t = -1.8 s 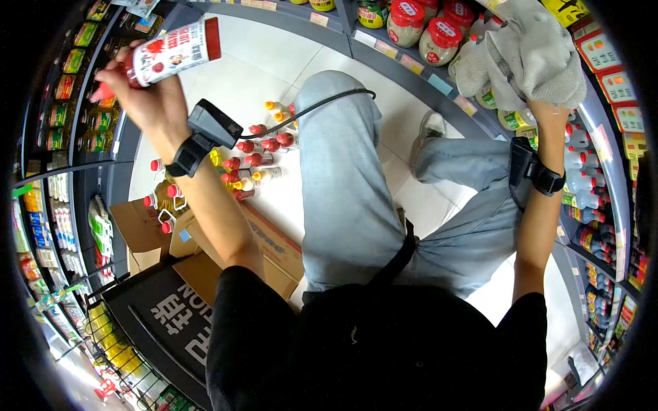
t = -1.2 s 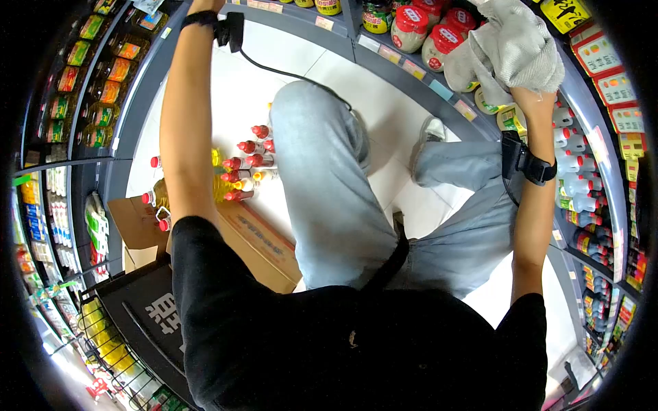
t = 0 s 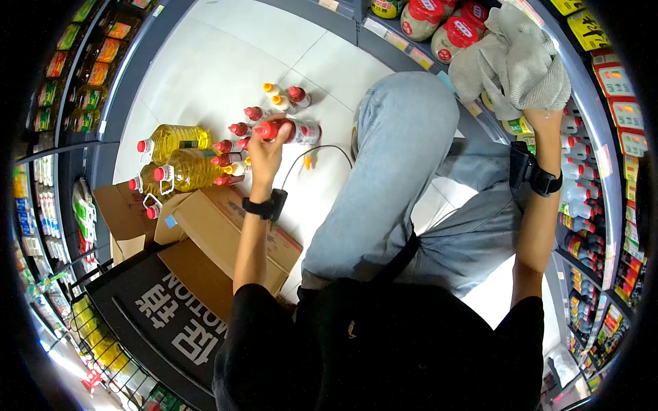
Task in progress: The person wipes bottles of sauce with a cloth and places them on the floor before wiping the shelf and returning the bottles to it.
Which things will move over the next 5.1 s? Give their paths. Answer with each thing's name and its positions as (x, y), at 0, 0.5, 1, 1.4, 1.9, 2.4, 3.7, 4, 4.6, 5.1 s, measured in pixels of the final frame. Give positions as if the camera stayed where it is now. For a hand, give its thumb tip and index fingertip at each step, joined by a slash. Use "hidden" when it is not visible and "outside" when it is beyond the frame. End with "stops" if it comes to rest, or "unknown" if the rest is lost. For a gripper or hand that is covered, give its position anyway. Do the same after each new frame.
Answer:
red sauce squeeze bottle: (288, 132) (283, 149) stops
grey cleaning cloth: (514, 67) (504, 68) (495, 66) (500, 65) (505, 71) (509, 73) (543, 64) (524, 7) hidden outside
white sauce bottle with orange cap: (311, 146) (311, 146) (311, 146) (308, 136) (310, 125) (314, 106) hidden hidden (344, 87) (344, 87)
left hand: (290, 127)/(284, 119) (284, 144)/(276, 140) (296, 159)/(292, 155) (312, 154)/(307, 161) (305, 136)/(299, 138) (302, 101)/(300, 94) (425, 46)/(422, 2) (537, 40)/outside unknown
right hand: (507, 75)/(535, 38) (501, 82)/(523, 47) (496, 80)/(520, 44) (494, 81)/(520, 43) (500, 81)/(522, 42) (506, 85)/(530, 43) (531, 61)/(558, 36) (486, 36)/outside unknown

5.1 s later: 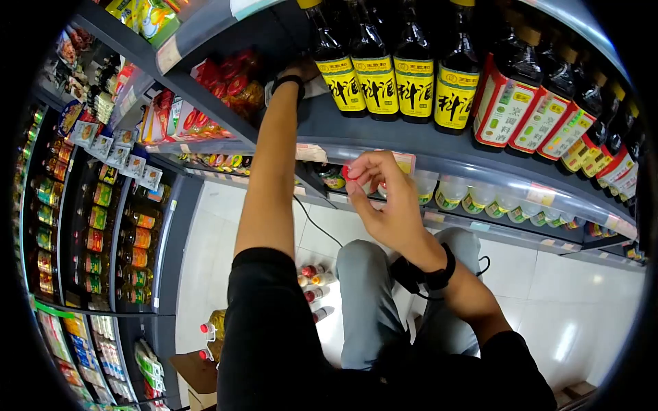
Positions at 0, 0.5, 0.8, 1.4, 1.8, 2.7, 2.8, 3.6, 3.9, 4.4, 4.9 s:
grey cleaning cloth: (311, 84) (318, 112) (310, 91) (308, 107) (316, 112) (315, 113) (303, 110) (317, 112) (322, 113) (325, 114) (308, 84)
left hand: (325, 66)/(310, 52) (333, 108)/(315, 86) (321, 76)/(303, 58) (329, 96)/(311, 75) (336, 120)/(317, 96) (321, 129)/(300, 95) (312, 128)/(300, 93) (337, 123)/(315, 96) (346, 116)/(302, 84) (349, 126)/(302, 89) (325, 89)/(302, 65)
right hand: (352, 184)/(360, 163) (361, 193)/(367, 173) (359, 195)/(363, 175) (359, 204)/(364, 189) (359, 220)/(364, 207) (353, 232)/(354, 224) (355, 231)/(356, 223) (362, 233)/(364, 225) (354, 239)/(356, 232) (347, 248)/(347, 242) (322, 251)/(319, 246)

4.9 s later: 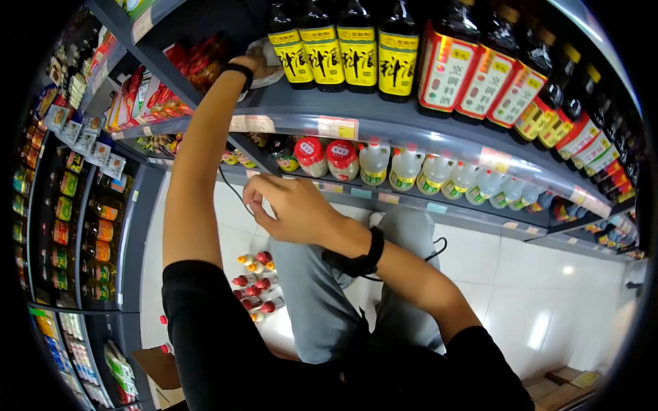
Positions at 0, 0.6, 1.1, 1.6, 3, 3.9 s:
grey cleaning cloth: (265, 64) (265, 66) (257, 74) (259, 72) (158, 270) (286, 330)
left hand: (281, 68)/(261, 47) (282, 66)/(270, 40) (275, 78)/(265, 52) (275, 75)/(247, 57) (194, 250)/(165, 237) (293, 330)/(293, 326)
right hand: (259, 204)/(254, 197) (252, 196)/(247, 190) (254, 205)/(250, 200) (245, 220)/(241, 215) (305, 195)/(298, 183) (457, 271)/(457, 264)

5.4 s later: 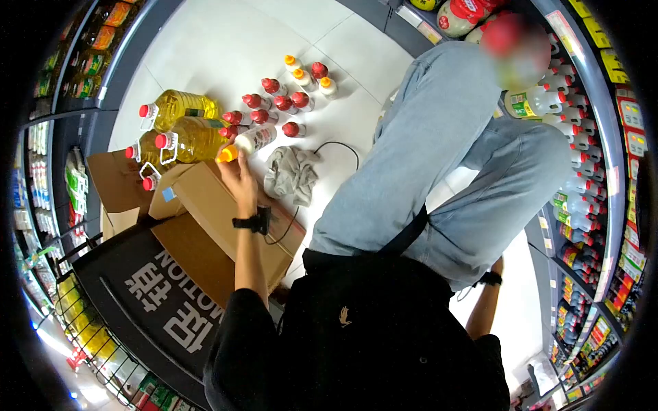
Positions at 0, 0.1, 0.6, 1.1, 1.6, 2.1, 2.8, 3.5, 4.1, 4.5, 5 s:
left hand: (240, 147)/(231, 138) (228, 138)/(215, 125) unknown
right hand: (490, 228)/(489, 221) (511, 220)/(511, 211) (565, 66)/(566, 5) unknown

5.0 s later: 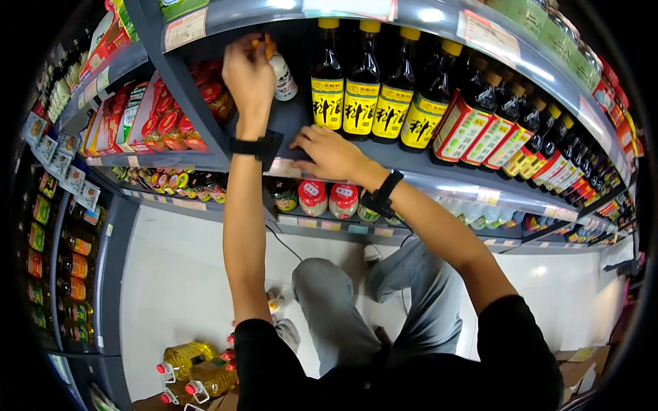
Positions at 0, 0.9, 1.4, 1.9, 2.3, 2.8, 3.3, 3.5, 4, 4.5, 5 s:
grey cleaning cloth: (281, 364) (281, 364) (281, 364) (281, 364) (281, 364) (282, 355) (305, 368) (306, 371) (326, 289) (331, 250) (283, 239)
white sauce bottle with orange cap: (257, 49) (314, 220) (304, 219) hidden hidden hidden (313, 232) (312, 258) (325, 245) (338, 231) (350, 218)
left hand: (260, 44)/(259, 36) (258, 281)/(256, 276) (281, 315)/(278, 313) (280, 313)/(266, 311) (303, 342)/(300, 338) (292, 350)/(278, 354) (298, 376)/(293, 379) (288, 377)/(275, 374) (287, 249)/(280, 236) (284, 210)/(289, 200) (246, 242)/(249, 226)
right hand: (299, 162)/(298, 143) (331, 231)/(319, 205) (312, 232)/(315, 203) (317, 243)/(320, 209) (311, 235)/(311, 209) (319, 235)/(318, 208) (324, 260)/(318, 220) (325, 277)/(317, 238) (334, 270)/(321, 245) (344, 252)/(335, 221) (353, 235)/(358, 196)

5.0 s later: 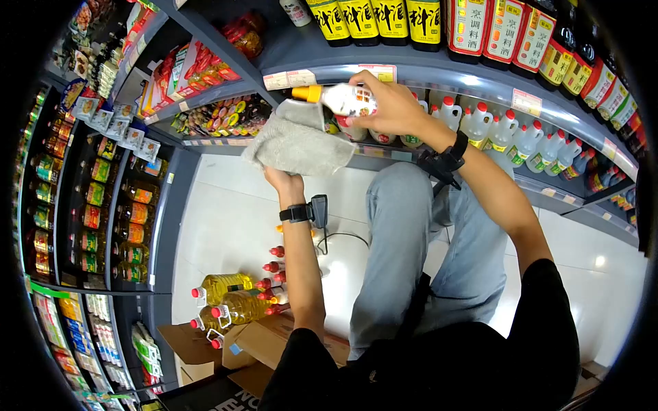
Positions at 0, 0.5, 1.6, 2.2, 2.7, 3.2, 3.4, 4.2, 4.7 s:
grey cleaning cloth: (298, 142) (305, 129) (304, 124) (289, 129) (297, 114) (337, 175) (348, 180) (343, 191) (343, 191)
white sauce bottle with orange cap: (342, 100) (339, 82) (296, 102) (287, 94) (291, 91) (331, 82) (333, 91) (302, 94) outside
left hand: (263, 144)/(269, 133) (259, 152)/(279, 125) (324, 126)/(293, 87) (305, 124)/(285, 110) (321, 117)/(291, 100) (347, 178)/(335, 177) (360, 186)/(345, 185) (312, 98)/(289, 76) (306, 5)/outside
right hand: (352, 122)/(356, 83) (341, 79)/(338, 77) (292, 107)/(282, 89) (274, 71)/(280, 62) (275, 72)/(278, 66) (353, 25)/(340, 38) (344, 30)/(331, 38) (296, 60)/(298, 47) (338, 38)/(342, 43)

